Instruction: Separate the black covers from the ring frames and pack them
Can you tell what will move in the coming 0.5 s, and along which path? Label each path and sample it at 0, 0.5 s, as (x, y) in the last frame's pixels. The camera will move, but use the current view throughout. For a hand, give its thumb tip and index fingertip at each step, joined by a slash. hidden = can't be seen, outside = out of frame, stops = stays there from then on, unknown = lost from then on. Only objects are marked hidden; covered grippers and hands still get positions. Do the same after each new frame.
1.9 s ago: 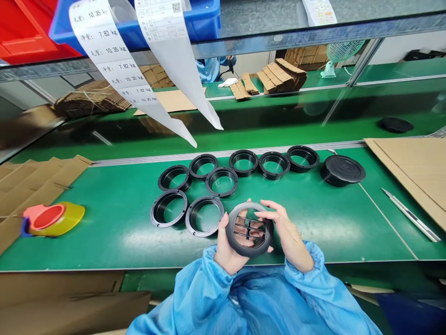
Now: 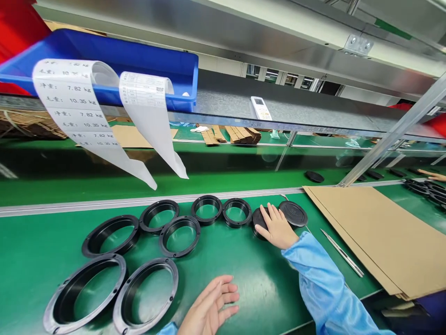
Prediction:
right hand: (256, 224)/(262, 205) (251, 238)/(257, 211)

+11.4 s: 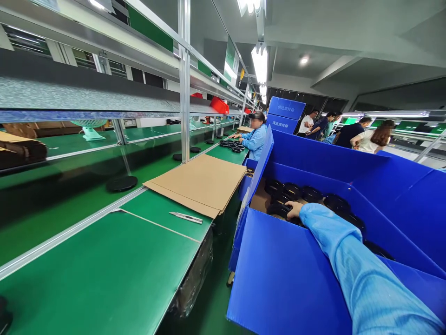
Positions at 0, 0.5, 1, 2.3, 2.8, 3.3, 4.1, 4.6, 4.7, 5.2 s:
round black louvered vent cover: (122, 183) (122, 183) (122, 183) (122, 183) (106, 198) outside hidden hidden hidden hidden
bunch of black ring frames: (284, 208) (237, 239) outside outside stops

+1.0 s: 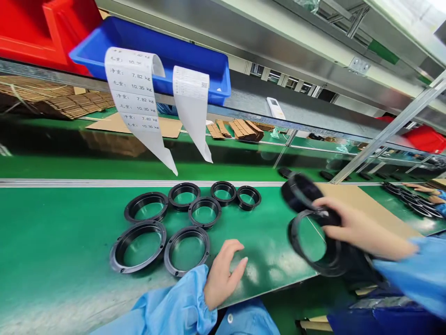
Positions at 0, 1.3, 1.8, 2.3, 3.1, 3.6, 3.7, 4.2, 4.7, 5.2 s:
round black louvered vent cover: (285, 172) (285, 172) (279, 173) (262, 161) (163, 309) (181, 315) (182, 315) (188, 311) (190, 312) (247, 247)
bunch of black ring frames: (315, 226) (284, 232) stops
black ring frame: hidden hidden hidden (247, 244) (246, 258) stops
right hand: (326, 230)/(315, 209) (287, 173)/(287, 177) (283, 170)/(281, 172) (271, 166)/(275, 169) (201, 291)/(190, 283) (208, 293)/(190, 282) (205, 297)/(188, 286) (214, 291)/(194, 287) outside/(196, 293) (239, 267)/(243, 227)

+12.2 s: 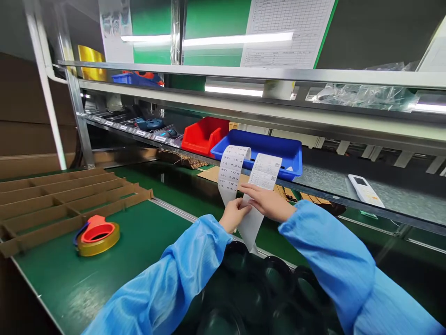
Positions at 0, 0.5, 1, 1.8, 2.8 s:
white label strip with QR codes: (258, 197) (256, 192) (261, 189) (266, 174) (266, 174)
left hand: (254, 207)/(251, 208) (241, 198)/(243, 203) (253, 203)/(248, 201) (226, 201)/(225, 197) (210, 201)/(216, 201)
right hand: (252, 201)/(242, 194) (241, 192)/(242, 196) (242, 187)/(245, 190) (232, 190)/(237, 194) (211, 188)/(213, 193)

